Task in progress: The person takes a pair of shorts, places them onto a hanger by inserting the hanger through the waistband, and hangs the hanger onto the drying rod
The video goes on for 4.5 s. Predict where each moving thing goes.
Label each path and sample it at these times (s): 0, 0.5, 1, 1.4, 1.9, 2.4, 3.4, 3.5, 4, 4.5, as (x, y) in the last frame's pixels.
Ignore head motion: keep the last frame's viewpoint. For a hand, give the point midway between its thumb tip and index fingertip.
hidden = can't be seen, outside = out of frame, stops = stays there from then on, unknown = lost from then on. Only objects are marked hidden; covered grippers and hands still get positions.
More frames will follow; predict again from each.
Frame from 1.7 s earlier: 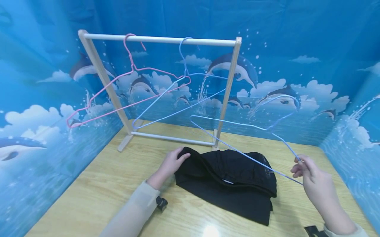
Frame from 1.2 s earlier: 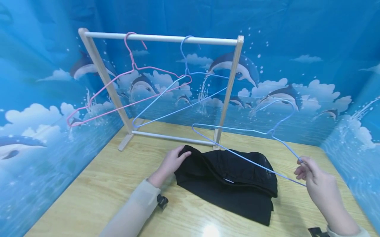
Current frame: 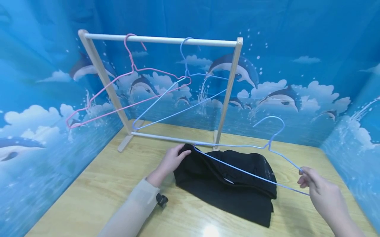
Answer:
blue wire hanger: (268, 146) (267, 148) (265, 147) (259, 145) (251, 146) (244, 148) (239, 149) (238, 149) (237, 149) (233, 152)
left hand: (188, 147) (190, 148) (191, 147) (192, 148) (197, 150) (198, 150) (206, 153) (206, 153) (207, 153) (210, 159)
right hand: (304, 174) (305, 176) (307, 171) (302, 168) (292, 167) (283, 169) (278, 167) stops

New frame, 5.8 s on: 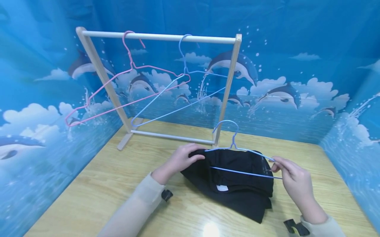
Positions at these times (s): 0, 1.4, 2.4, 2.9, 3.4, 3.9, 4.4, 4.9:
blue wire hanger: (233, 145) (228, 146) (225, 142) (218, 138) (216, 137) stops
right hand: (276, 160) (266, 160) (274, 158) (290, 158) (287, 160) (271, 170) (258, 181) (253, 191)

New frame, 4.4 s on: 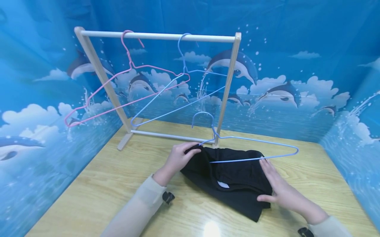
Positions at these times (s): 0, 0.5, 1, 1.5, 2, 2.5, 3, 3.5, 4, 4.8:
blue wire hanger: (215, 135) (215, 135) (214, 136) (214, 135) (214, 136) (213, 135) (211, 135) stops
right hand: (258, 180) (253, 190) (255, 191) (258, 189) (261, 185) (265, 182) (274, 173) (281, 161) (287, 155) (290, 152)

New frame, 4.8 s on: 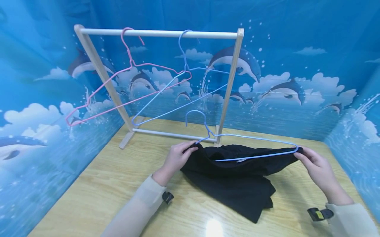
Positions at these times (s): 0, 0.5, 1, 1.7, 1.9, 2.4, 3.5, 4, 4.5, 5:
blue wire hanger: (210, 133) (206, 131) (207, 130) (205, 127) (206, 128) (210, 130) (212, 131) stops
right hand: (293, 151) (296, 150) (296, 149) (299, 148) (299, 148) (301, 147) (298, 133) (293, 128) (282, 132) (275, 137)

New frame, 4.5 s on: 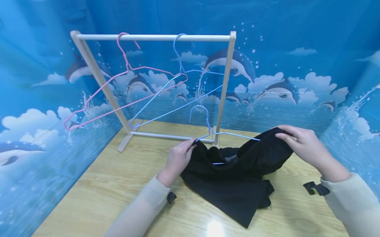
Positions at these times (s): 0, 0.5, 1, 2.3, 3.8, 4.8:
blue wire hanger: (211, 130) (211, 130) (212, 130) (219, 129) (233, 120) (237, 118)
left hand: (195, 142) (196, 142) (196, 142) (201, 140) (200, 134) (194, 134)
right hand: (276, 131) (270, 136) (265, 139) (266, 139) (279, 132) (282, 132)

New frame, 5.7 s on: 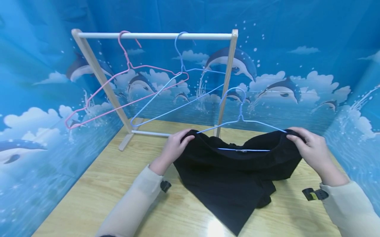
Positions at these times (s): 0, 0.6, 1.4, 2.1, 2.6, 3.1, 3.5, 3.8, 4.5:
blue wire hanger: (241, 118) (242, 118) (238, 118) (235, 117) (235, 120) (232, 121) (231, 120) (233, 117) (241, 99)
black shorts: (235, 173) (234, 173) (234, 173) (233, 173) (231, 174) (231, 174) (231, 174) (231, 173) (235, 164)
left hand: (193, 134) (190, 135) (188, 133) (185, 132) (184, 131) (184, 130) (182, 128) (180, 126) (179, 134)
right hand: (286, 132) (288, 132) (285, 132) (287, 135) (275, 147) (277, 144) (278, 145) (281, 143) (289, 131)

